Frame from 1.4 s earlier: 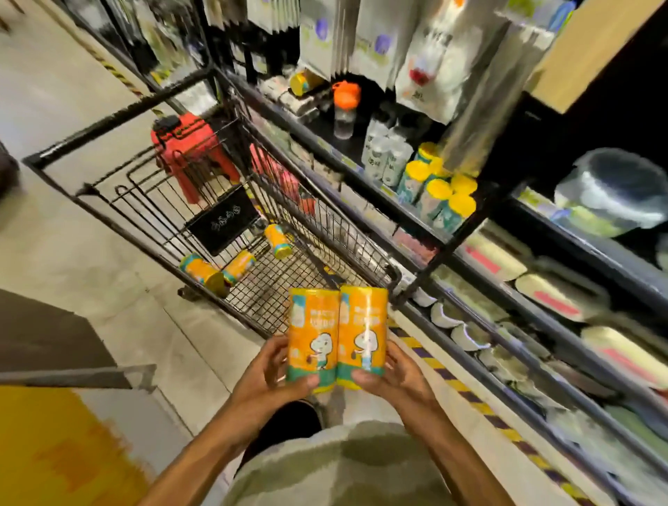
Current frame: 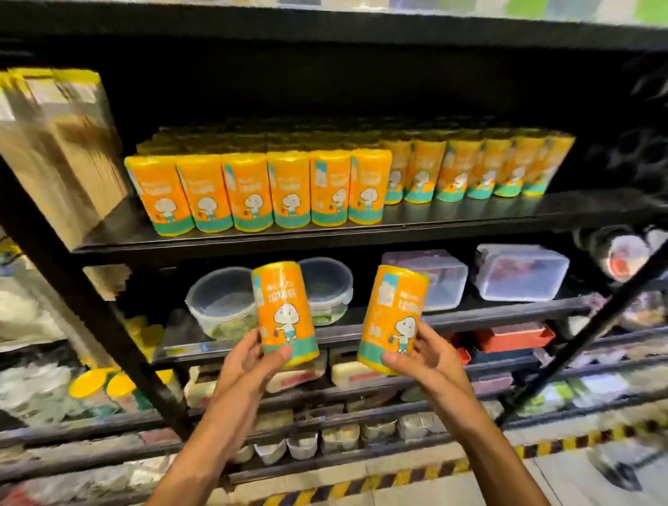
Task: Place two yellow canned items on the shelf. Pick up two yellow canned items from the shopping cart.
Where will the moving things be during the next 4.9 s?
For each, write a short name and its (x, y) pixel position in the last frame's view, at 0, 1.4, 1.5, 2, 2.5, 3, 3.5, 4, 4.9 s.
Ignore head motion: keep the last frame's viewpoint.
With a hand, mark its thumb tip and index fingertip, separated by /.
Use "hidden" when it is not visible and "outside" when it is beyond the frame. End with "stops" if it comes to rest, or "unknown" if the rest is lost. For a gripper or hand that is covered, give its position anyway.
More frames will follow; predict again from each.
yellow cartoon can: (285, 313) (434, 175) (437, 173) (443, 172) (429, 172) (430, 169) (429, 176) hidden hidden
yellow cartoon can: (394, 318) (476, 173) (476, 173) (472, 175) (453, 178) (453, 171) (463, 173) hidden hidden
left hand: (297, 358)/(285, 326) (438, 204)/(401, 171) (438, 202)/(399, 165) (434, 206)/(411, 164) (412, 212)/(418, 176) (414, 216)/(414, 179) (382, 315)/(370, 274) outside outside
right hand: (389, 366)/(388, 326) (455, 208)/(474, 170) (455, 208)/(474, 169) (459, 209)/(469, 171) (443, 210)/(446, 172) (442, 207)/(453, 169) (437, 296)/(431, 263) outside/(349, 493) outside

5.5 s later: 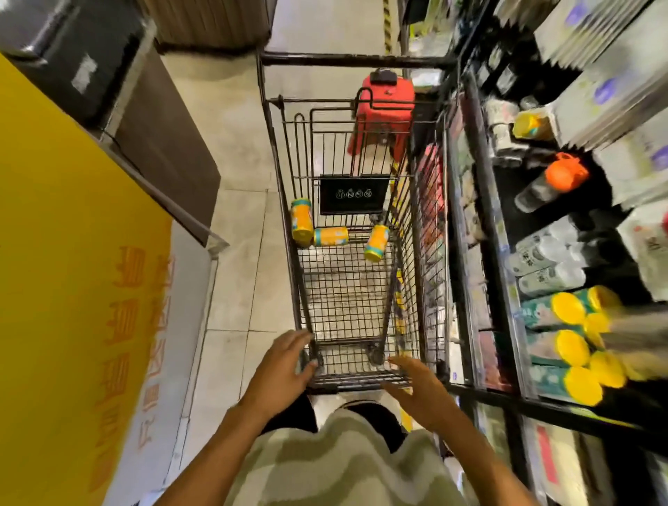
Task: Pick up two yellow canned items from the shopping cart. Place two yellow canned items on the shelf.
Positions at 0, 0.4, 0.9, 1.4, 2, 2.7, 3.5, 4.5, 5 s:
yellow cartoon can: (377, 242) (377, 242) (377, 242) (378, 241) (346, 260) (319, 263) (324, 267) (329, 316) (357, 474)
yellow cartoon can: (331, 236) (331, 236) (331, 236) (331, 236) (331, 236) (328, 239) (346, 255) (378, 369) outside
left hand: (316, 360)/(313, 331) (333, 289)/(334, 268) (342, 282)/(342, 267) (346, 271)/(343, 261) (346, 259)/(348, 263) (321, 262)/(320, 263) (326, 264)/(324, 269) (321, 319)/(327, 318) (342, 487)/(351, 479)
right hand: (383, 386)/(385, 361) (380, 312)/(386, 301) (377, 270)/(381, 268) (367, 242)/(380, 245) (350, 263)/(348, 264) (336, 245)/(340, 230) (343, 262)/(354, 246) (415, 361)/(385, 348) outside

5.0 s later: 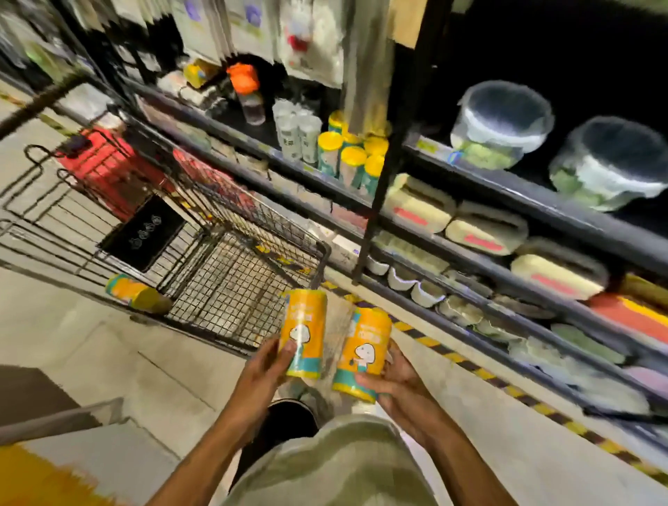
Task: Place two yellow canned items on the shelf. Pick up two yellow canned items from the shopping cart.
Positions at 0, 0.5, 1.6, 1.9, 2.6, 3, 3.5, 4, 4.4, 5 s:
yellow cartoon can: (303, 333) (539, 478) outside outside outside outside outside outside outside hidden
yellow cartoon can: (362, 353) outside outside outside outside outside outside outside outside hidden
left hand: (296, 346)/(305, 340) outside/(512, 460) outside outside outside outside outside outside outside outside/(437, 490)
right hand: (353, 385)/(360, 337) outside/(616, 494) outside outside outside outside outside outside outside (569, 442)/(535, 401)

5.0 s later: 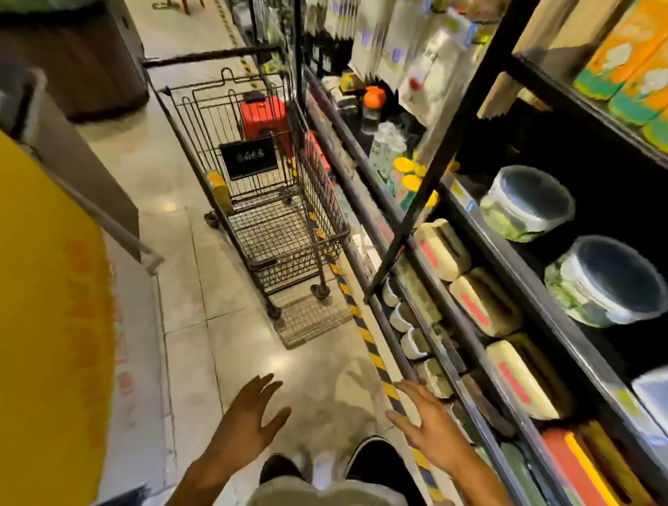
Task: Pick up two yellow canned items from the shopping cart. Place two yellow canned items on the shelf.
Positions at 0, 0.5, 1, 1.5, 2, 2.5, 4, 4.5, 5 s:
yellow cartoon can: (217, 188) (217, 188) (217, 188) (217, 188) (217, 188) (220, 181) (163, 178) (173, 194) (151, 154)
yellow cartoon can: hidden hidden hidden hidden hidden hidden (216, 190) (220, 190) (224, 141)
left hand: (288, 410)/(282, 380) (279, 299)/(264, 295) (249, 239)/(237, 237) (219, 196)/(212, 200) (199, 196)/(197, 191) (191, 187)/(189, 182) (173, 168)/(168, 181) (183, 188)/(175, 195) (159, 141)/(155, 159)
right hand: (389, 411)/(392, 382) (359, 295)/(359, 281) (302, 222)/(301, 216) (267, 188)/(271, 188) (232, 185)/(234, 184) (215, 176)/(224, 180) (220, 200)/(226, 192) (217, 200)/(224, 195) (224, 136)/(230, 143)

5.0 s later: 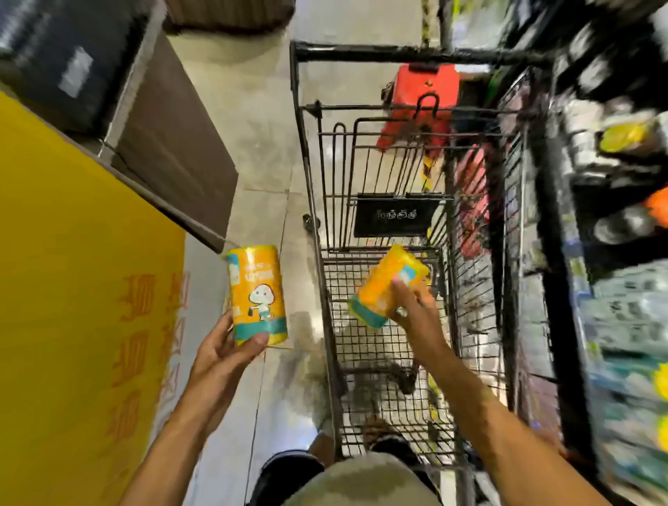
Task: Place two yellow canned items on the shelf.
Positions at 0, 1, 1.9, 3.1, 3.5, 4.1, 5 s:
yellow cartoon can: (257, 295) outside outside hidden hidden hidden hidden
yellow cartoon can: (388, 286) outside hidden hidden hidden hidden hidden
left hand: (272, 344)/(260, 306) outside unknown
right hand: (391, 278)/(393, 273) outside unknown

